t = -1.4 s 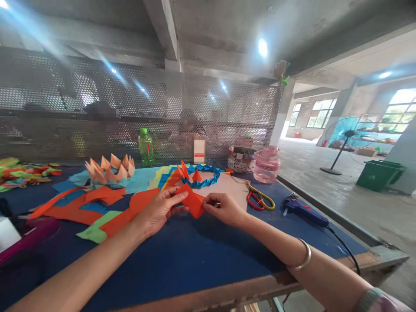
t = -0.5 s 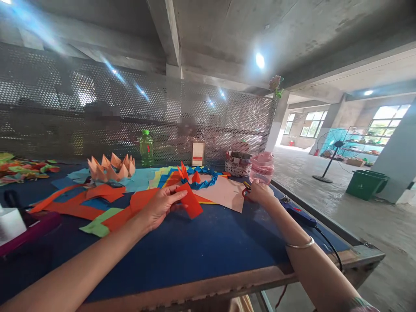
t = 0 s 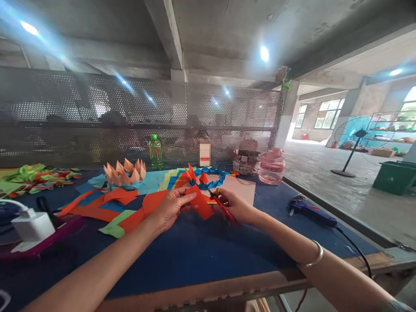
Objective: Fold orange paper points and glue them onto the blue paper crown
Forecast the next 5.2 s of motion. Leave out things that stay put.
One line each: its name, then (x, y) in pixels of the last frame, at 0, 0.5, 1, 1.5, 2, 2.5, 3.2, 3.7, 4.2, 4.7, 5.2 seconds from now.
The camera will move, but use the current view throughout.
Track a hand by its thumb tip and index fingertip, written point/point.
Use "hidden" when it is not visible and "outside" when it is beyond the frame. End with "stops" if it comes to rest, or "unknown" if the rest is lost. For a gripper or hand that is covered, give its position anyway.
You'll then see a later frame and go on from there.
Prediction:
right hand: (211, 207)/(211, 200) (206, 208)/(212, 205) (204, 216)/(210, 209) (203, 216)/(212, 213) (203, 215)/(212, 214) (202, 214)/(213, 214) (202, 214)/(214, 214) (202, 212)/(216, 214) (202, 217)/(213, 216) (203, 214)/(216, 214) (203, 214)/(216, 215)

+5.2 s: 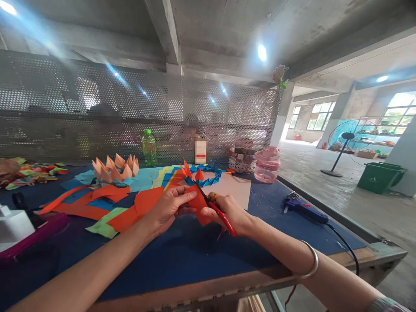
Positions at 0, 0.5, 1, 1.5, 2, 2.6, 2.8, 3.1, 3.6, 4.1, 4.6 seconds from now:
small orange paper square: (200, 206) (200, 207) (200, 206) (195, 196) (201, 193) (200, 193) (201, 194) (200, 194) stops
red and yellow handled scissors: (212, 205) (211, 203) (230, 191) (248, 192) stops
left hand: (199, 194)/(197, 194) (200, 195)/(197, 194) (199, 195)/(197, 194) (187, 188)/(191, 186) (190, 190)/(193, 187) (190, 185)/(196, 187) (192, 188)/(197, 190) (194, 188)/(195, 192) (203, 198)/(201, 196) (204, 200)/(202, 198) (204, 201)/(202, 199)
right hand: (199, 211)/(212, 213) (198, 211)/(212, 213) (223, 186)/(230, 188) (246, 182)/(246, 179) (209, 203)/(209, 200) (217, 197)/(215, 198) stops

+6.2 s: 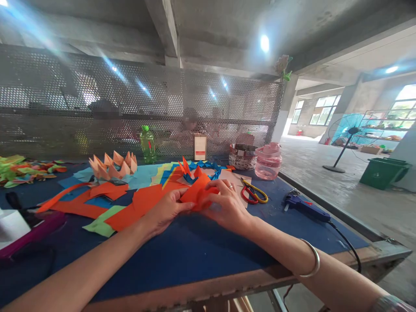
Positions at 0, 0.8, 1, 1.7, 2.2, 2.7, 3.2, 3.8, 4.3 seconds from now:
small orange paper square: (198, 193) (200, 192) (202, 193) (200, 192) (203, 190) stops
left hand: (201, 207)/(201, 196) (203, 210)/(206, 195) (204, 211)/(208, 195) (204, 209)/(204, 199) (202, 208)/(201, 196) (206, 205)/(203, 205) (205, 202)/(198, 208) stops
right hand: (202, 209)/(202, 206) (203, 204)/(208, 205) (203, 203)/(210, 205) (203, 201)/(211, 193) (202, 200)/(212, 181) stops

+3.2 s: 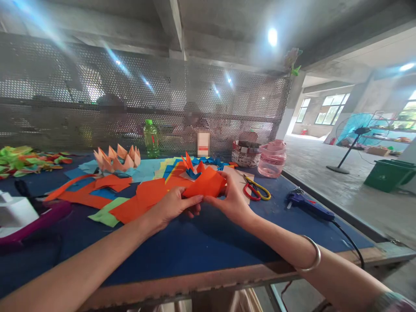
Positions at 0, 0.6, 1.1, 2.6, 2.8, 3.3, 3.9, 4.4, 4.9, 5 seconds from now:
left hand: (208, 197)/(200, 202) (209, 197)/(199, 202) (208, 198)/(198, 202) (209, 198)/(200, 202) (209, 198)/(201, 203) (207, 196)/(198, 199) (206, 193)/(196, 199) (206, 195)/(204, 190) (196, 194)/(208, 190) (198, 195)/(207, 196)
right hand: (203, 197)/(214, 175) (205, 197)/(215, 175) (206, 197)/(217, 175) (205, 199)/(210, 181) (205, 198)/(209, 180) (209, 193)/(217, 172) (206, 194)/(204, 185) (210, 190)/(210, 192) (211, 193)/(212, 195) (209, 194)/(212, 196)

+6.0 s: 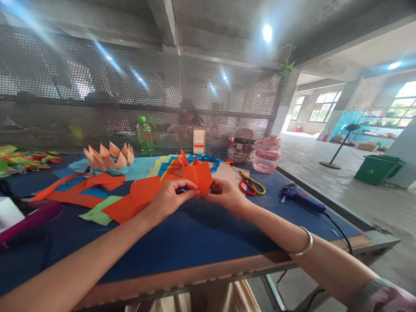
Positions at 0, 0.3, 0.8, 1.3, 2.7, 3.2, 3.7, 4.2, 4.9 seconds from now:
left hand: (204, 192)/(198, 193) (203, 191)/(195, 194) (200, 191)/(193, 194) (199, 191)/(194, 195) (201, 187)/(187, 168) (203, 188)/(199, 191) (204, 191)/(199, 191) (204, 191)/(199, 191) (204, 193)/(197, 196)

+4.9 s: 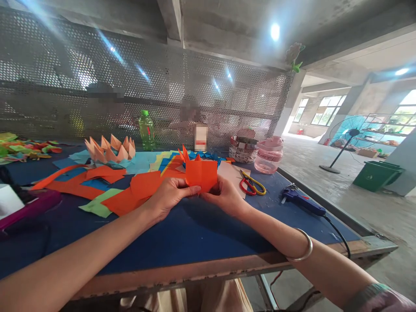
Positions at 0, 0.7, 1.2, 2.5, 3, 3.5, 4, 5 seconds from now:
small orange paper square: (202, 175) (201, 176) (200, 177) (202, 178) (198, 178) (201, 176) (200, 186) (205, 180)
left hand: (205, 190)/(198, 193) (201, 184)/(198, 190) (207, 191)/(203, 190) (202, 180)/(201, 193) (208, 193)/(202, 196) (196, 181)/(190, 186) (195, 180)/(194, 180) (195, 192)/(207, 187)
right hand: (198, 197)/(201, 182) (199, 198)/(201, 182) (199, 199)/(203, 183) (197, 202)/(200, 182) (203, 185)/(204, 179) (205, 185)/(209, 173) (205, 189)/(209, 173) (211, 183)/(216, 171)

